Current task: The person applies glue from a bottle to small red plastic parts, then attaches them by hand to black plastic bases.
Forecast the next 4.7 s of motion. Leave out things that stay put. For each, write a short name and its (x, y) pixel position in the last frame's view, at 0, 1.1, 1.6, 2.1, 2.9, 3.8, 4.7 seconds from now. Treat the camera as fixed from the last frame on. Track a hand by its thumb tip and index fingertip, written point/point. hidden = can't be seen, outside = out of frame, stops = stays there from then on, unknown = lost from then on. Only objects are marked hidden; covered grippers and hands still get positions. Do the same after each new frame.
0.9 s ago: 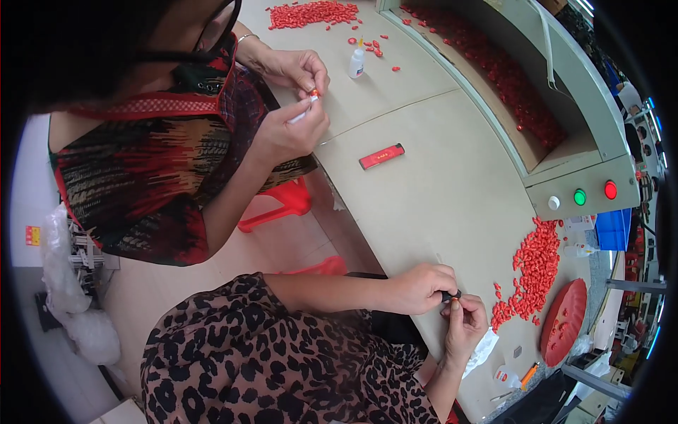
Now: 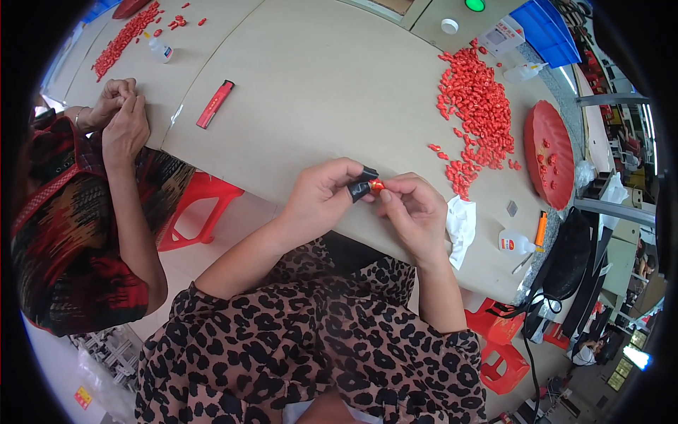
red plastic ornament with gold accent: (376, 185) (402, 179) (412, 180) (411, 183) (401, 174) (389, 174) (384, 174)
left hand: (363, 187)/(373, 182) (150, 94)/(134, 77) (131, 114)/(112, 108) (319, 131)/(320, 109) (387, 183)/(394, 171) (372, 181)/(386, 166) (368, 175)/(380, 171)
right hand: (386, 197)/(386, 188) (409, 184)/(409, 179) (421, 187)/(422, 178) (418, 184)/(420, 178) (413, 177)/(411, 176) (400, 177)/(397, 175) (392, 174)/(390, 178)

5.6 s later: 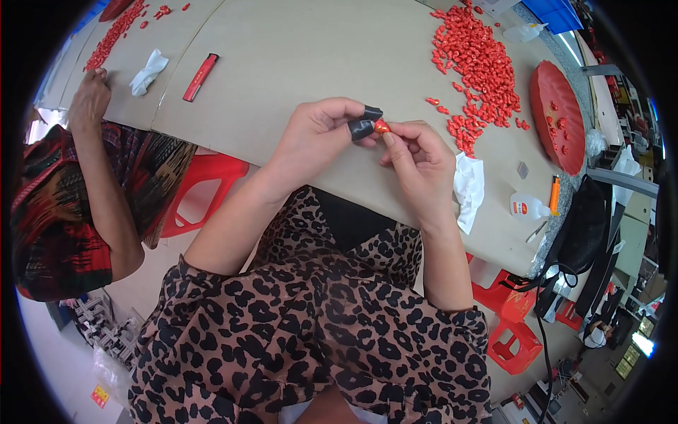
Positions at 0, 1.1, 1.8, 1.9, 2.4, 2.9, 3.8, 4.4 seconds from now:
red plastic ornament with gold accent: (381, 127) (385, 126) (381, 125) (407, 113) hidden hidden hidden hidden
left hand: (368, 127)/(378, 122) (372, 123)/(382, 115) (367, 120)/(379, 115) (362, 118)/(374, 113) (369, 127)/(385, 116) outside outside outside
right hand: (391, 139)/(389, 129) (397, 133)/(394, 126) (401, 130)/(399, 128) (424, 121)/(420, 119) (556, 119)/(558, 122) (503, 122)/(497, 122) (478, 144)/(472, 139) (469, 137)/(467, 134)

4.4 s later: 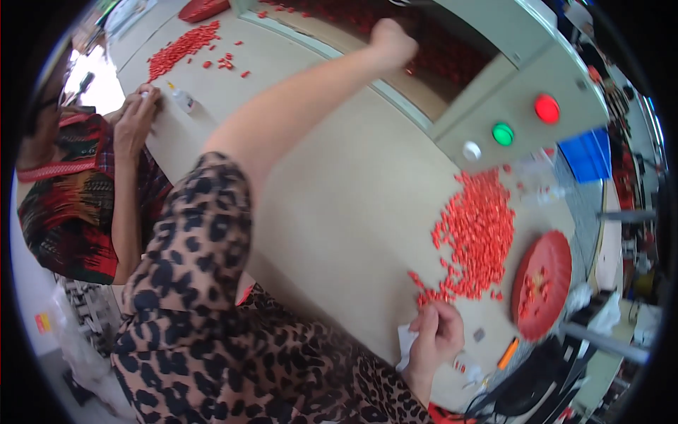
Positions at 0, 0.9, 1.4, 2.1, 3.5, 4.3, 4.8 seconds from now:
glue bottle with yellow nozzle: (467, 367) (467, 367) (467, 367) (467, 367) (444, 357) (426, 353) (425, 351)
left hand: (416, 40)/(417, 32) (380, 316)/(399, 313) (378, 320)/(398, 317) (385, 327)/(395, 316) (374, 315)/(394, 309) (378, 320)/(392, 314) (380, 320)/(394, 313)
right hand: (432, 312)/(433, 307) (401, 330)/(405, 318) (399, 329)/(405, 317) (433, 368)/(438, 364) (451, 377)/(455, 344) (432, 364)/(442, 349) (429, 362)/(440, 348)

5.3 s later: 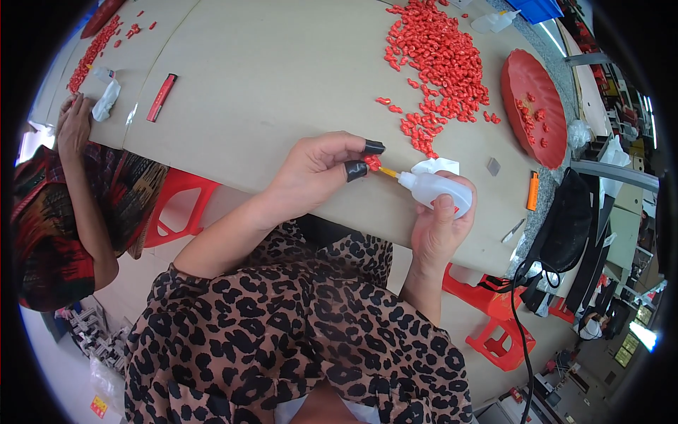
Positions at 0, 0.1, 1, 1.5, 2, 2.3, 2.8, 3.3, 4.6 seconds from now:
glue bottle with yellow nozzle: (438, 192) (437, 192) (436, 192) (438, 191) (443, 192) (437, 191) (437, 191) (440, 193) (504, 195)
right hand: (448, 196)/(452, 180) (448, 196)/(451, 180) (442, 194)/(452, 182) (443, 194)/(455, 182) (455, 194)/(458, 179) (443, 193)/(451, 180) (444, 191)/(450, 178) (446, 193)/(453, 180) (493, 197)/(509, 182)

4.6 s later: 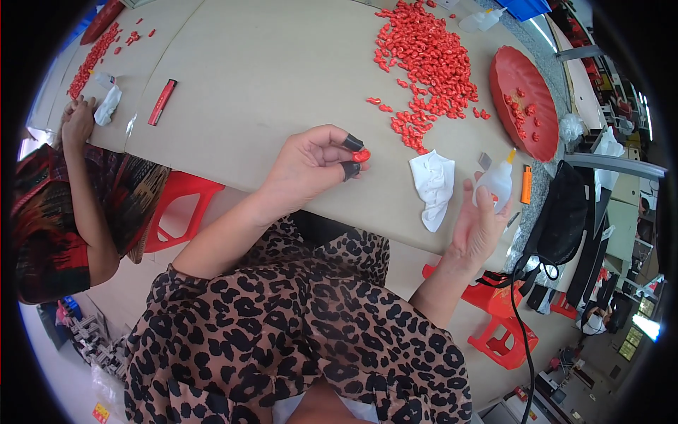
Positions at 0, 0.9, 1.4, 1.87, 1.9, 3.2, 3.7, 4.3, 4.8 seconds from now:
red plastic ornament with gold accent: (361, 156) (362, 165) (365, 167) (366, 170) (367, 171) (371, 190) (375, 192) stops
small red plastic piece: hidden hidden (420, 151) (425, 157) (413, 164) (390, 187) (389, 190) (384, 194) (382, 196)
left hand: (356, 168)/(360, 151) (357, 170)/(362, 155) (356, 175)/(359, 167) (356, 178)/(364, 161) (357, 179)/(365, 161) (365, 194)/(370, 178) (364, 193)/(372, 182) (363, 197)/(373, 185) (363, 199)/(372, 191)
right hand: (485, 190)/(501, 176) (487, 193)/(509, 194) (429, 160)/(431, 152) (430, 162)/(429, 158) (423, 168)/(421, 165) (398, 193)/(393, 186) (397, 199)/(395, 195) (392, 202)/(391, 196) (389, 202)/(388, 198)

